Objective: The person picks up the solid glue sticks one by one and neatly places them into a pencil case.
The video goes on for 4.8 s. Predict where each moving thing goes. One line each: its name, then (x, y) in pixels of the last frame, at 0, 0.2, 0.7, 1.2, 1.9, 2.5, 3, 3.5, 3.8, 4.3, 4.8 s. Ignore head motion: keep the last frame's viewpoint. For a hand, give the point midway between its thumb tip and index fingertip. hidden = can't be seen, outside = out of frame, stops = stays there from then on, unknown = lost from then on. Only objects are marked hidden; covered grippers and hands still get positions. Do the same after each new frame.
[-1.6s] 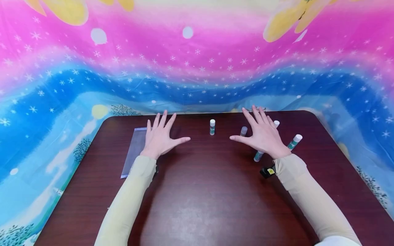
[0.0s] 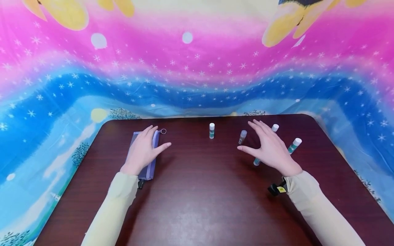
purple mesh zipper pencil case: (142, 154) (142, 154) (142, 154) (142, 154) (142, 154) (139, 150) (140, 150) (150, 148) (153, 147) (157, 146) (165, 145)
left hand: (164, 135) (163, 138) (160, 145) (158, 151) (153, 159) (149, 160) (147, 159) (155, 156) (159, 154) (163, 153) (168, 151)
right hand: (246, 135) (248, 136) (253, 140) (255, 144) (256, 146) (256, 149) (257, 151) (258, 152) (258, 152) (260, 156) (260, 158)

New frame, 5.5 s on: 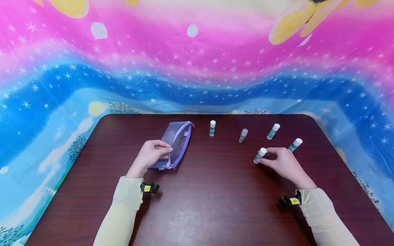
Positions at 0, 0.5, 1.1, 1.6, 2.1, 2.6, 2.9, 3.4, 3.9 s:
green glue stick with white cap: (260, 156) (258, 154) (251, 149) (239, 143) (229, 139) (222, 134) (218, 131) (212, 127) (201, 130)
right hand: (261, 159) (258, 156) (252, 151) (240, 145) (231, 140) (224, 136) (220, 131) (213, 128) (203, 129)

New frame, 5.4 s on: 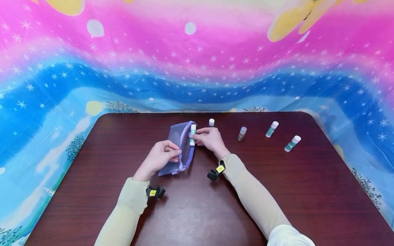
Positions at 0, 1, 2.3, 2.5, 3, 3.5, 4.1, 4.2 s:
green glue stick with white cap: (193, 135) (171, 141) stops
right hand: (194, 135) (193, 134) (202, 129) (205, 126) (217, 118) (222, 115) stops

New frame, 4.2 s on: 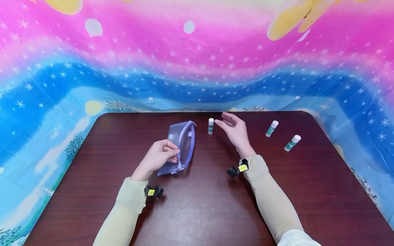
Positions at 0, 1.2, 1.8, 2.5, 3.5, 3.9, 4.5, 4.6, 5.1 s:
right hand: (221, 117) (214, 126) (212, 126) (210, 130) (209, 131) (210, 129) (211, 128) stops

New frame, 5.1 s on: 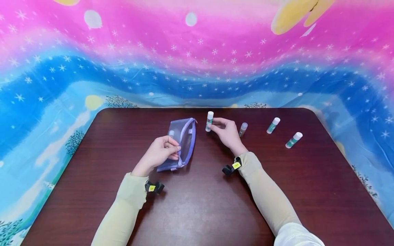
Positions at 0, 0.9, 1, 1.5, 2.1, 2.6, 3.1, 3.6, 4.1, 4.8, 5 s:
green glue stick with white cap: (209, 122) (208, 120) (208, 120) (208, 118) (206, 119) (204, 120) (200, 124) (197, 128) (196, 131) (193, 136) (194, 137)
right hand: (211, 122) (210, 121) (210, 121) (210, 119) (209, 120) (207, 121) (203, 124) (200, 127) (199, 130) (196, 135) (196, 136)

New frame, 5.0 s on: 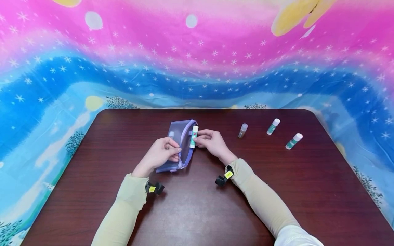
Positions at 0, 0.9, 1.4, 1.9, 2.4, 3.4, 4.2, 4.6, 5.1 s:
green glue stick with white cap: (194, 137) (175, 136) stops
right hand: (196, 136) (195, 137) (196, 135) (200, 129) (204, 123) (212, 115) (223, 109) (224, 109) (232, 109)

